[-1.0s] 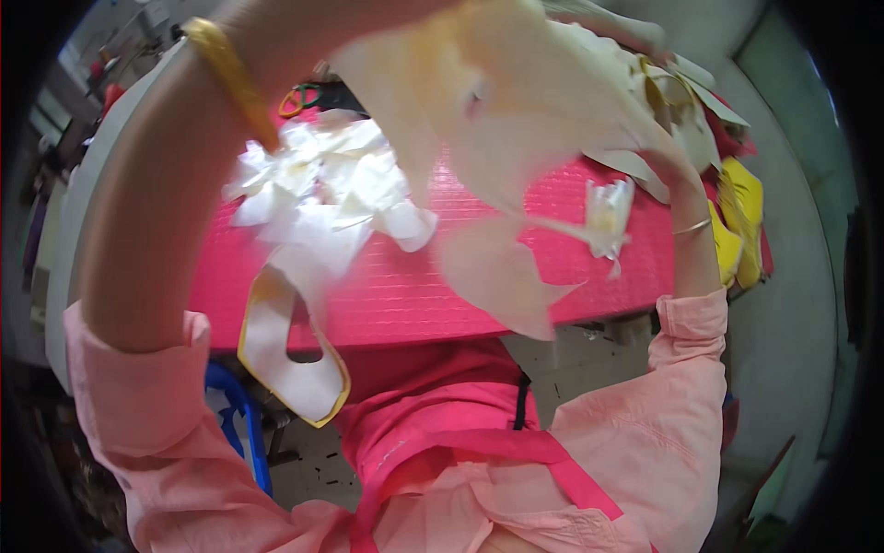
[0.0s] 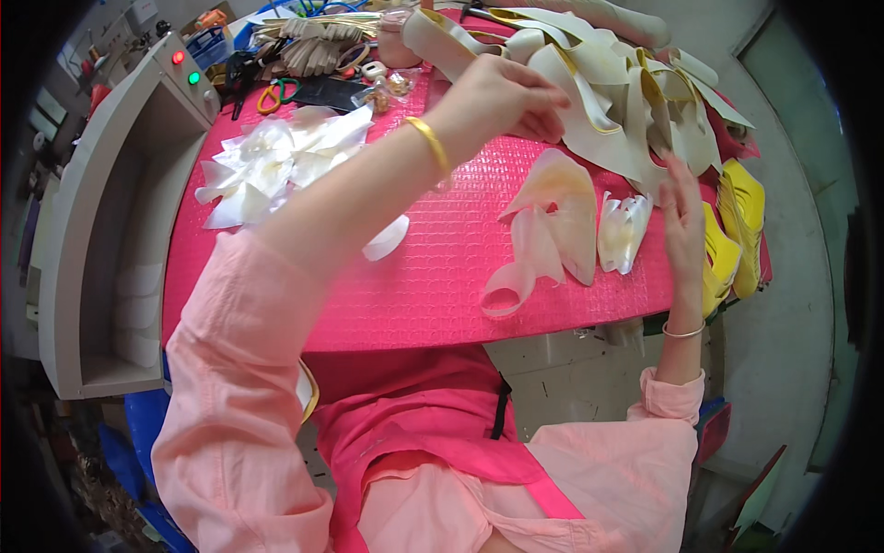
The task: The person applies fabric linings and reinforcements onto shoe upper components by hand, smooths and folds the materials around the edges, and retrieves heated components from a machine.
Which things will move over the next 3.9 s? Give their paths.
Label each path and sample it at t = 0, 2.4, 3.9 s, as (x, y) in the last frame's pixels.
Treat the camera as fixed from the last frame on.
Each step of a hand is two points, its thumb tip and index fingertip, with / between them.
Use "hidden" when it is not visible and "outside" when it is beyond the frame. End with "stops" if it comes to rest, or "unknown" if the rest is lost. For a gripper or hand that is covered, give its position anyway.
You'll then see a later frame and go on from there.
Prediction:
white shoe upper with yellow lining: (307, 391) hidden (286, 276)
bunch of white backing paper scraps: (283, 166) (85, 400) (160, 509)
left hand: (559, 104)/(558, 100) (112, 446)/(105, 423) (150, 458)/(133, 459)

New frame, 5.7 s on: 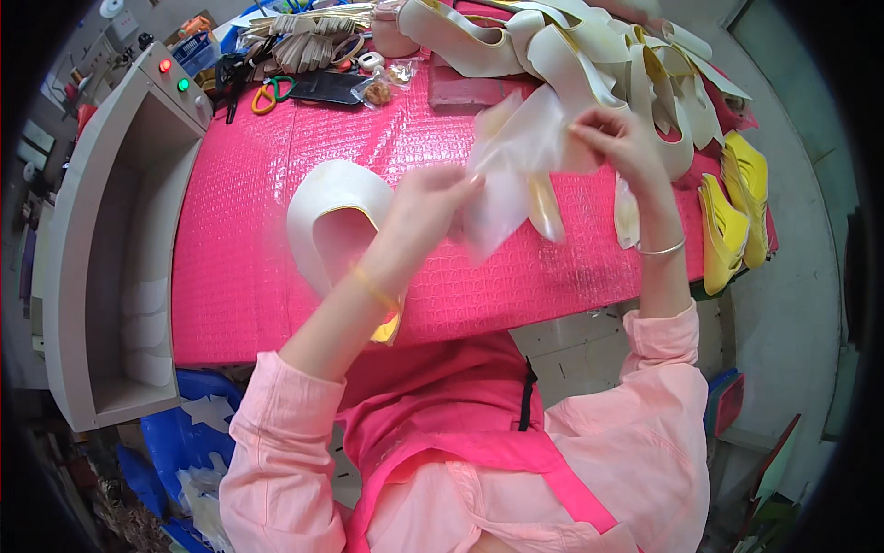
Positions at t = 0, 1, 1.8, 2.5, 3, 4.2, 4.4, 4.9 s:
white shoe upper with yellow lining: (336, 228) (336, 228) (347, 250) (409, 340) (397, 354) (408, 348) (412, 346) (392, 357)
glossy translucent backing sheet: (539, 149) (547, 129) (555, 125) stops
small translucent toe reinforcement: (492, 210) (383, 99) (405, 220) (410, 385) (366, 307) (379, 301) (383, 301) (360, 316)
left hand: (475, 176)/(478, 192) (389, 116)/(385, 86) (328, 213)/(331, 194) (385, 341)/(386, 296) (352, 322)/(366, 337) (390, 323)/(386, 285) (392, 323)/(391, 287) (332, 379)/(333, 355)
right hand: (569, 129)/(571, 134) (523, 103)/(529, 101) (479, 227)/(472, 223) (456, 369)/(430, 362) (395, 296)/(404, 299) (403, 294)/(428, 283) (446, 308)/(472, 290) (414, 357)/(388, 313)

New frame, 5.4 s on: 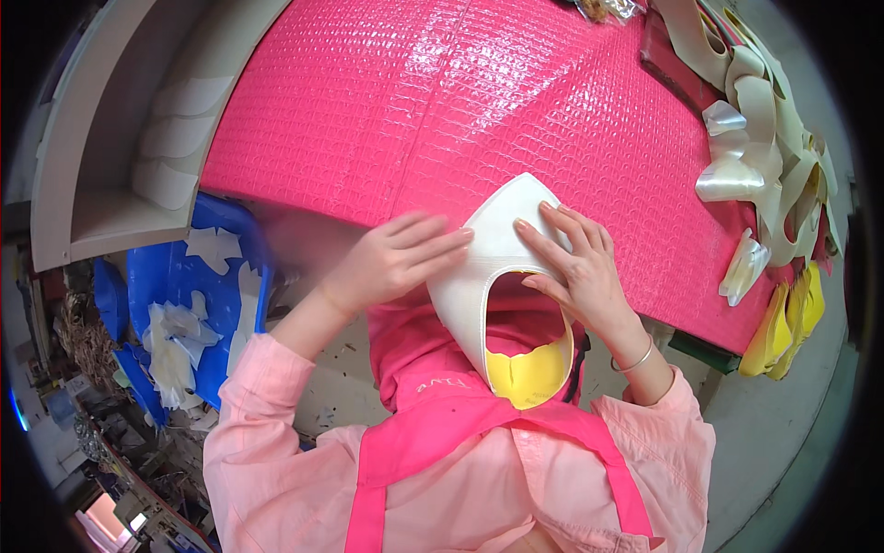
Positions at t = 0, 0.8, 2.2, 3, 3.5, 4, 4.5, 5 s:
white shoe upper with yellow lining: (500, 281) (511, 266) (527, 71) (527, 71) (527, 71) (538, 57) outside outside
small translucent toe reinforcement: (511, 221) (511, 209) outside outside outside outside hidden hidden
white fabric heel reinforcement: (191, 97) (191, 97) (175, 88) outside (619, 72) (688, 206) (741, 44) outside
left hand: (434, 265)/(453, 253) (433, 189)/(431, 180) (184, 79)/(184, 76) outside (539, 193)/outside (535, 139)/(522, 121) outside outside
right hand: (531, 281)/(527, 228) (551, 265)/(543, 242) (590, 126)/(585, 112) outside/(284, 62) (662, 16)/outside (692, 192)/(679, 168) (743, 47)/(738, 17) (640, 19)/outside

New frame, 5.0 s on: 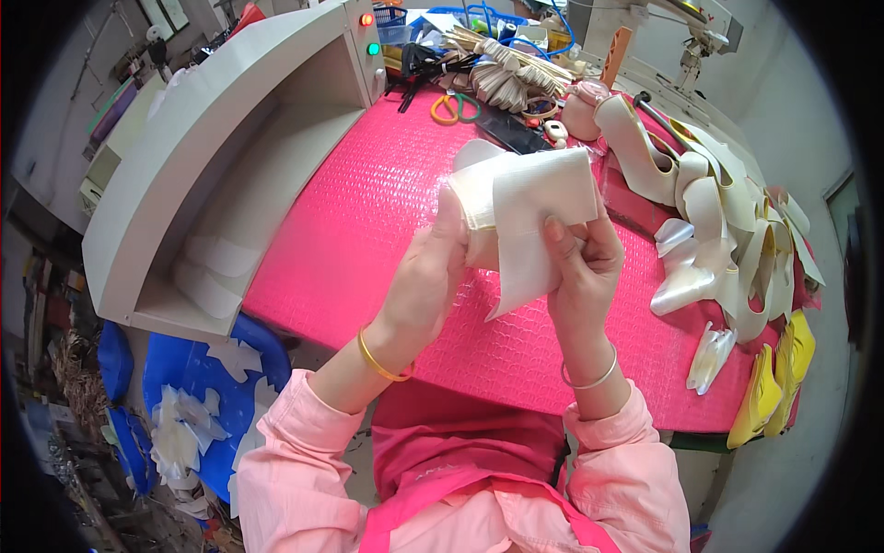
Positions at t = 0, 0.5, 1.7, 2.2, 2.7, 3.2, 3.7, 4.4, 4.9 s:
white shoe upper with yellow lining: (474, 194) (476, 199) (541, 176) (552, 153) (530, 221) (516, 234) (494, 261) (503, 249) (538, 254)
small translucent toe reinforcement: hidden hidden hidden (545, 101) (539, 162) (523, 173) (489, 194) (501, 176) hidden
white fabric heel reinforcement: (539, 214) (536, 216) (574, 167) (597, 196) (565, 297) (540, 273) (509, 295) (494, 312) (535, 281)
left hand: (435, 186)/(510, 197) (438, 188)/(523, 229) (549, 61)/(572, 86) (570, 220)/(577, 202) (523, 305)/(533, 290) (508, 331)/(515, 315) (496, 314)/(503, 288) (497, 315)/(491, 266) (511, 320)/(512, 304)
right hand: (546, 224)/(570, 165) (541, 222)/(577, 161) (556, 216)/(590, 196) (633, 222)/(610, 211) (593, 307)/(602, 279) (581, 228)/(582, 221) (525, 238)/(526, 234) (506, 253)/(505, 240) (561, 178)/(551, 195)

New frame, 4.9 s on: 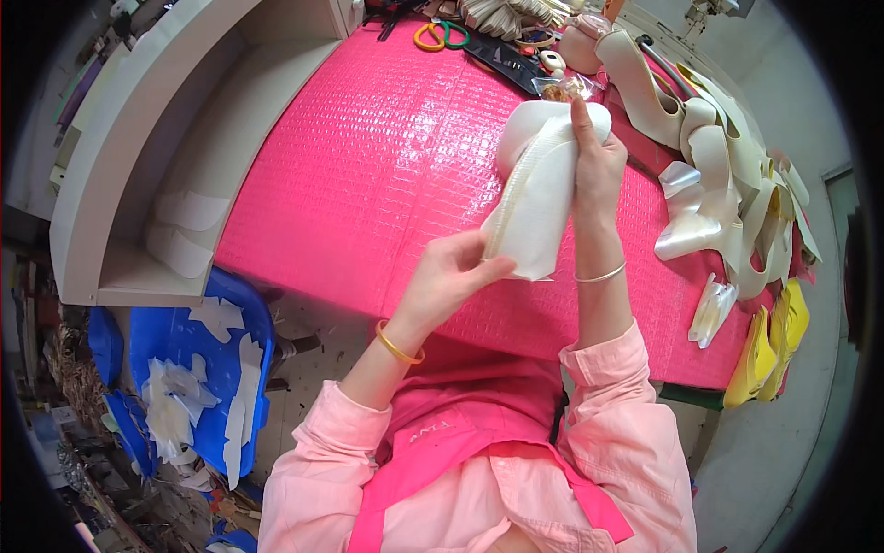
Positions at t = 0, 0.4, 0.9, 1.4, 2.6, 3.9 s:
white shoe upper with yellow lining: (536, 187) (546, 159) (546, 170) (571, 160) (513, 167) (570, 133)
white fabric heel reinforcement: (539, 214) (545, 196) (556, 191) (571, 189) (505, 172) (578, 134)
left hand: (512, 257)/(512, 240) (514, 251)/(506, 225) (520, 251)/(523, 232) (531, 252)/(531, 241) (458, 132)/(489, 142) (586, 56)/(587, 71)
right hand: (568, 102)/(555, 120) (600, 86)/(570, 103) (602, 92)/(563, 96) (633, 84)/(600, 99) (508, 224)/(505, 200) (612, 131)/(574, 115)

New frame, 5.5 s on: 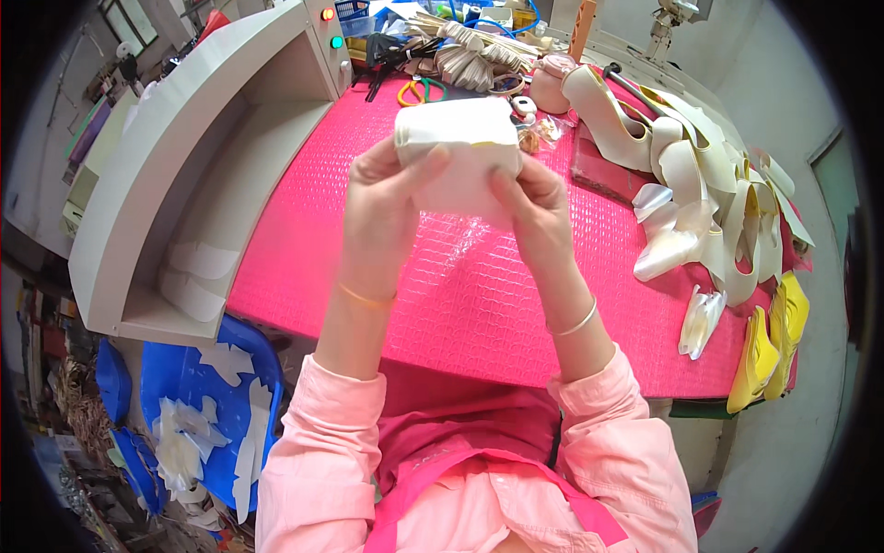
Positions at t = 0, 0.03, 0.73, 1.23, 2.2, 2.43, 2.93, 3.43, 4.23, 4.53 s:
white shoe upper with yellow lining: (459, 152) (461, 163) (451, 169) (464, 221) (478, 235) (485, 237) (467, 234) (463, 236) (500, 232) (474, 202)
small translucent toe reinforcement: hidden hidden hidden (419, 175) (466, 165) (470, 165) (428, 185) hidden hidden hidden
white fabric heel reinforcement: (461, 163) (464, 172) (451, 187) (497, 242) (490, 267) (497, 273) (491, 260) (463, 254) (507, 232) (477, 209)
left hand: (444, 145)/(443, 115) (439, 154)/(440, 123) (442, 227)/(450, 203) (509, 285)/(511, 268) (487, 314)/(492, 300) (490, 314)/(496, 304) (503, 301)/(505, 294) (431, 267)/(458, 256) (495, 251)/(504, 241) (473, 185)/(480, 170)
right hand: (487, 174)/(474, 146) (494, 176)/(476, 152) (500, 198)/(480, 202) (545, 186)/(509, 222) (515, 226)/(504, 246) (533, 218)/(512, 243) (531, 205)/(504, 233) (505, 251)/(490, 254) (548, 182)/(500, 187) (538, 148)/(493, 152)

